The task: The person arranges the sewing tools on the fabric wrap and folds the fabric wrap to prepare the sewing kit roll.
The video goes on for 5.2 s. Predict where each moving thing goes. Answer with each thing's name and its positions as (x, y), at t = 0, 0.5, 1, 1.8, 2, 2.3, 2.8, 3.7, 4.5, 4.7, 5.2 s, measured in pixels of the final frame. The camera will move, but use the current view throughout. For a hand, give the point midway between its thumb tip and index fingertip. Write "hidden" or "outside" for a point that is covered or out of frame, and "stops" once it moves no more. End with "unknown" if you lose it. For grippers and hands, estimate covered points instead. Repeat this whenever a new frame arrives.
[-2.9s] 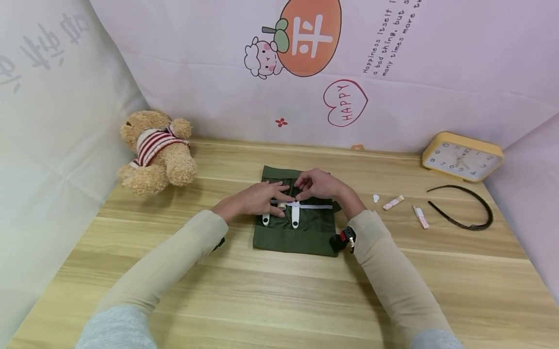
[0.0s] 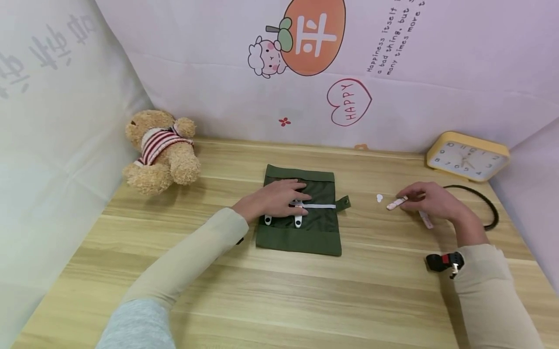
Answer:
small white clip-like tool: (397, 203) (395, 200) (391, 191) (368, 180) (362, 178) (355, 180) (341, 185) (331, 192) (329, 198) (328, 200) (329, 204)
right hand: (403, 202) (403, 202) (400, 194) (377, 182) (372, 180) (362, 179) (346, 180) (337, 186) (334, 191) stops

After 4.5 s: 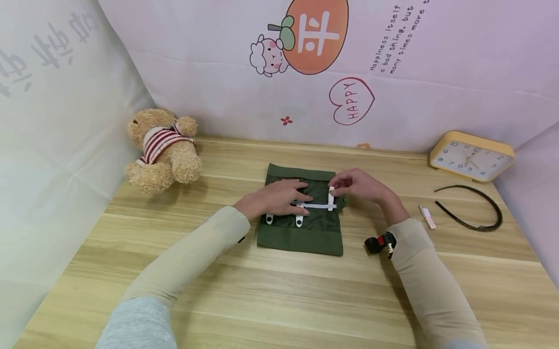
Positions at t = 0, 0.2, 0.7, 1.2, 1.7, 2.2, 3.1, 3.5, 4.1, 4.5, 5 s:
small white needle threader: (381, 198) (381, 198) (381, 198) (381, 198) (381, 198) (381, 198) (381, 198) (382, 197) (383, 193) (381, 188) (370, 184)
right hand: (336, 191) (335, 192) (336, 195) (336, 197) (337, 195) (356, 186) (383, 191) (385, 195) (385, 195) (386, 186) (375, 182)

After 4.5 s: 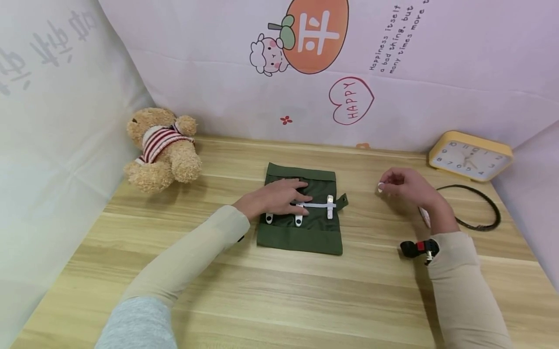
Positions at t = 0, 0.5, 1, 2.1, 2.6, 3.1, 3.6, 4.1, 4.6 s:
small white needle threader: (380, 187) (369, 184) (356, 180) (334, 181) (325, 186) (322, 188) stops
right hand: (385, 186) (374, 181) (362, 177) (340, 178) (331, 183) (329, 186) stops

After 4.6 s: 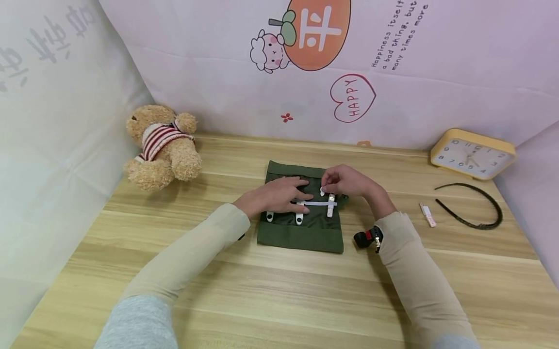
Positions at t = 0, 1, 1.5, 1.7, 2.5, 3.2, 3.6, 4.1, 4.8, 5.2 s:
right hand: (328, 188) (328, 192) (328, 194) (327, 193) (338, 184) (367, 185) (383, 184) (403, 183) (427, 191) (427, 197)

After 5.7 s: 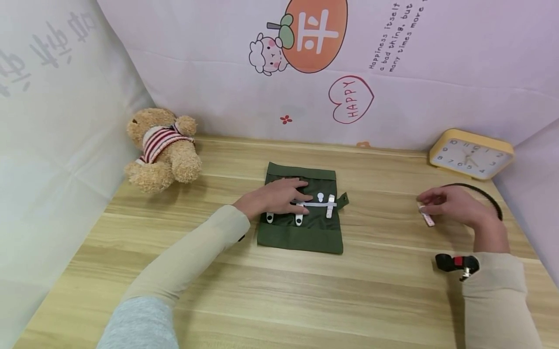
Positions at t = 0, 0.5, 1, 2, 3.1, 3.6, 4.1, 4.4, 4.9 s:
small pink and white clip-like tool: (426, 215) (420, 211) (413, 205) (389, 192) (355, 177) (338, 177) (325, 182) (320, 185) (315, 187)
right hand: (423, 205) (423, 203) (417, 194) (394, 181) (360, 165) (342, 167) (332, 172) (327, 175) (322, 178)

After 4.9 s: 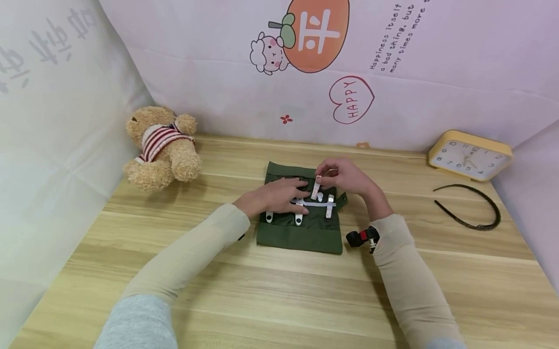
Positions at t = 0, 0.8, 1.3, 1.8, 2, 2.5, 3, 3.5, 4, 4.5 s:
small pink and white clip-like tool: (315, 187) (314, 189) (317, 190) (316, 189) (313, 190) (312, 193) (311, 195) (311, 197) (311, 202) (312, 207)
right hand: (322, 178) (320, 180) (323, 181) (321, 180) (319, 181) (316, 183) (316, 185) (315, 187) (316, 193) (316, 197)

